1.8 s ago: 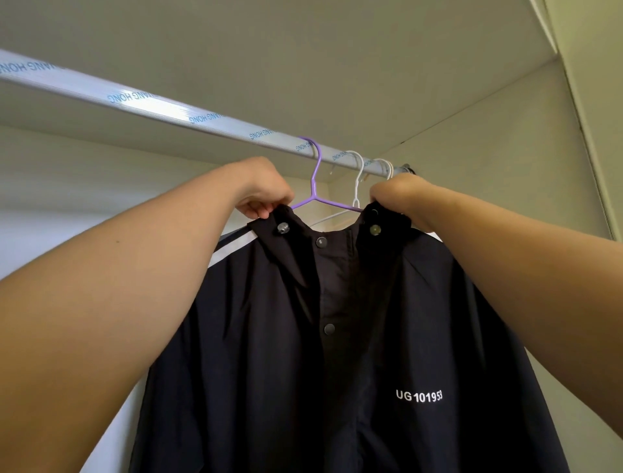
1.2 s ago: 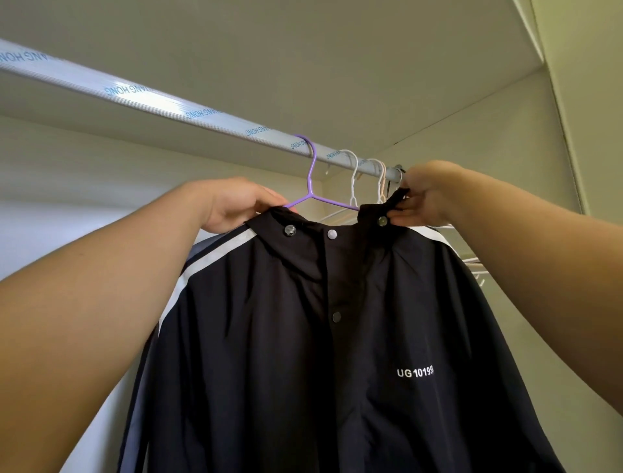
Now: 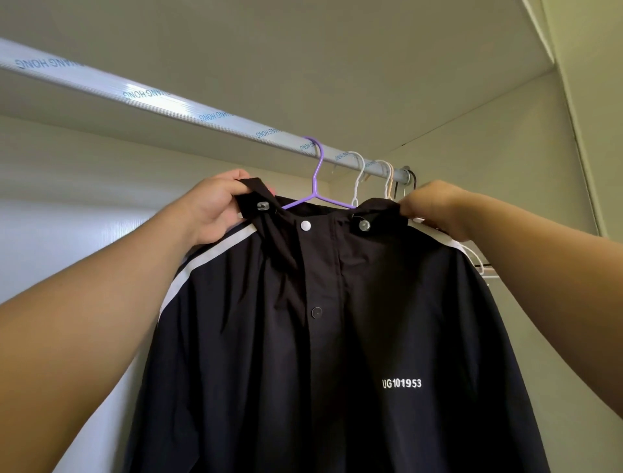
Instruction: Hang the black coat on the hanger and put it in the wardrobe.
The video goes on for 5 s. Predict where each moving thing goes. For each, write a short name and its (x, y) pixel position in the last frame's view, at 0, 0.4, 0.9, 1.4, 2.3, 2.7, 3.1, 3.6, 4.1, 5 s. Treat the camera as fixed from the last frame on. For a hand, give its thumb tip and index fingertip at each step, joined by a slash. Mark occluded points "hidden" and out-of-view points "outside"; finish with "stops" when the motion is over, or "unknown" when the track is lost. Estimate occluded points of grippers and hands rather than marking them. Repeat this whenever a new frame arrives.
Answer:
black coat with white stripes: (331, 341) (329, 343) (327, 347) (332, 351) (327, 352) (326, 352) (320, 357) (321, 354) (316, 360) (312, 345)
left hand: (256, 193)/(253, 188) (266, 196)/(273, 209) (237, 214)/(250, 209) (211, 226)/(226, 228) (192, 247)/(196, 246) (196, 250)/(202, 250) (182, 259)/(192, 259) (214, 235)/(215, 247) (231, 217)/(230, 238) (209, 265)/(200, 251)
right hand: (407, 217)/(406, 219) (415, 217)/(408, 219) (395, 205)/(395, 209) (408, 204)/(402, 208) (415, 198)/(421, 226) (376, 194)/(383, 214) (374, 198)/(386, 216) (384, 198)/(393, 228) (376, 206)/(387, 239) (267, 219)/(285, 229)

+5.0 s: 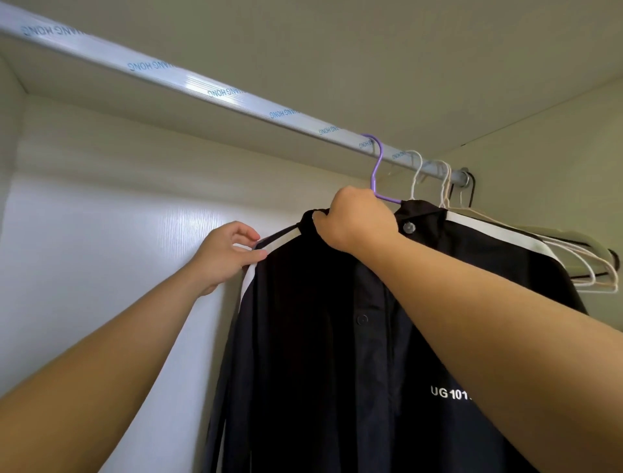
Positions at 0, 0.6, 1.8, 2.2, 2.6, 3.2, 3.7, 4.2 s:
black coat with white stripes: (360, 341) (357, 331) (375, 335) (388, 343) (399, 358) (399, 354) (399, 363) (409, 360)
purple hanger: (374, 191) (375, 192) (379, 193) (378, 191) (375, 187) (375, 192) (376, 195) (384, 175)
left hand: (265, 254)/(257, 241) (250, 244)/(254, 240) (277, 244)/(282, 243) (330, 215)/(336, 209) (443, 206)/(452, 202) (463, 221)/(460, 222) (449, 214)/(447, 228) (441, 173)/(443, 198)
right hand: (324, 214)/(342, 225) (304, 217)/(313, 215) (329, 215)/(337, 220) (359, 178)/(374, 176) (505, 219)/(509, 210) (524, 243)/(513, 249) (515, 253)/(523, 273) (506, 226)/(503, 250)

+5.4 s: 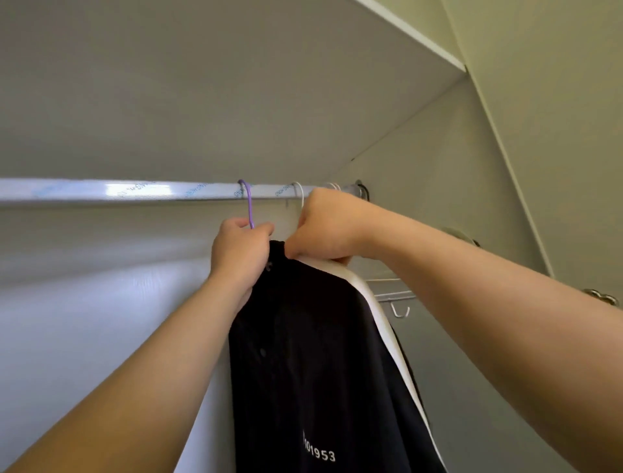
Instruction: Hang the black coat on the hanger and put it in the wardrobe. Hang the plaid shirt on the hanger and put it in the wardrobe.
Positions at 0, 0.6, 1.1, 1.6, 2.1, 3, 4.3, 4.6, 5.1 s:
black coat with white stripes: (316, 361) (351, 318) (320, 284) outside hidden outside outside outside hidden
purple hanger: (251, 219) (259, 191) (210, 179) outside outside outside hidden hidden hidden
white wire hanger: (302, 200) (302, 200) (302, 200) (302, 200) (302, 200) (302, 200) (500, 184) outside hidden
left hand: (267, 224)/(257, 221) (254, 213)/(257, 222) unknown
right hand: (294, 246)/(314, 246) (290, 231)/(301, 234) (221, 251)/(249, 231) outside outside (212, 296)/(211, 300) outside unknown

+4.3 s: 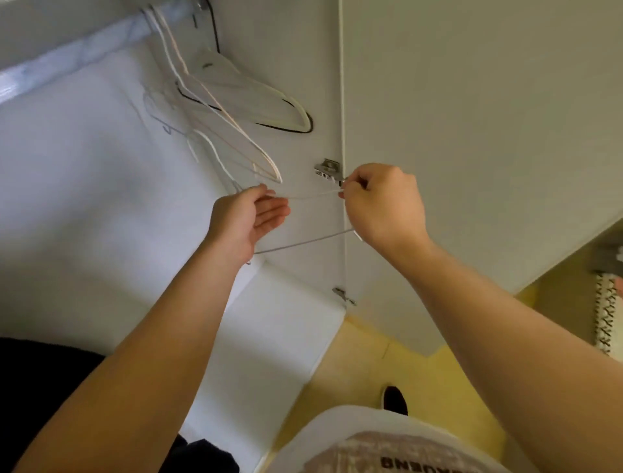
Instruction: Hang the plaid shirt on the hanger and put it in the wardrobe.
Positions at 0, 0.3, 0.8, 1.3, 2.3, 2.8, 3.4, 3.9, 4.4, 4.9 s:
white wire hanger: (273, 219) (379, 287) outside outside outside outside outside outside hidden hidden
left hand: (265, 188)/(275, 197) (375, 267)/(379, 277) outside/(611, 444) outside outside outside outside outside outside outside
right hand: (363, 186)/(346, 197) (464, 291)/(447, 295) outside outside outside outside outside outside outside outside

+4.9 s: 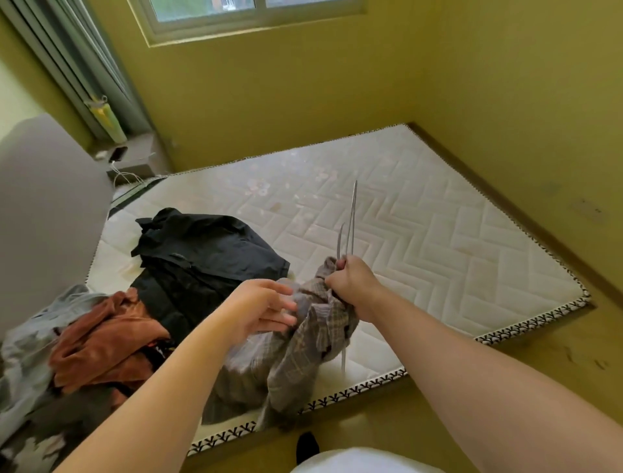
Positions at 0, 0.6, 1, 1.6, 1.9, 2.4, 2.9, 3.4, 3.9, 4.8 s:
white wire hanger: (347, 256) (369, 243) (373, 220) (388, 184) (414, 205) (433, 201) (362, 246) (345, 276) (354, 262) (357, 259)
plaid shirt: (292, 346) (327, 336) (321, 313) (341, 305) (338, 310) (328, 307) (312, 330) (305, 328) (325, 314) (336, 312)
left hand: (284, 307)/(292, 295) (302, 237)/(317, 228) (353, 196)/(369, 193) (346, 291)/(327, 269) (307, 285)/(309, 283) (291, 270)/(294, 267) (279, 262)/(266, 272) (288, 248)/(291, 252) (340, 247)/(348, 247) (368, 227)/(358, 238)
right hand: (330, 282)/(333, 271) (361, 263)/(369, 254) (334, 243)/(344, 219) (366, 186)/(373, 191) (399, 184)/(406, 188) (423, 205)/(441, 203) (367, 225)/(374, 247) (357, 256)/(356, 277) (358, 248)/(350, 250) (364, 257)/(354, 244)

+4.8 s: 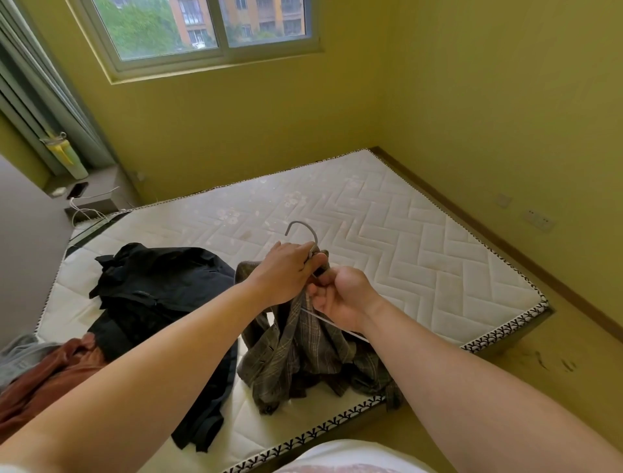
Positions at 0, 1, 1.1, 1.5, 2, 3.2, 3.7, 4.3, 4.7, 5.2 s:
white wire hanger: (313, 288) (302, 295) (302, 296) (297, 278) (300, 288) (341, 276) (412, 260) (438, 229) (452, 223) (562, 258)
plaid shirt: (302, 341) (303, 329) (307, 329) (302, 326) (303, 324) (337, 316) (409, 313) (420, 278) (441, 259) (530, 300)
left hand: (321, 255)/(313, 266) (306, 260)/(319, 236) (306, 261)/(319, 235) (308, 249)/(304, 225) (313, 271)/(299, 237) (350, 248)/(320, 238) (410, 218)/(395, 214) (452, 194)/(435, 186) (472, 203)/(455, 192) outside/(588, 240)
right hand: (320, 285)/(310, 272) (288, 287)/(279, 269) (291, 281)/(284, 273) (299, 277)/(311, 276) (323, 261)/(335, 261) (383, 246)/(381, 248) (466, 238)/(457, 242) (544, 207)/(534, 221) (522, 168)/(507, 177) (617, 283)/(613, 304)

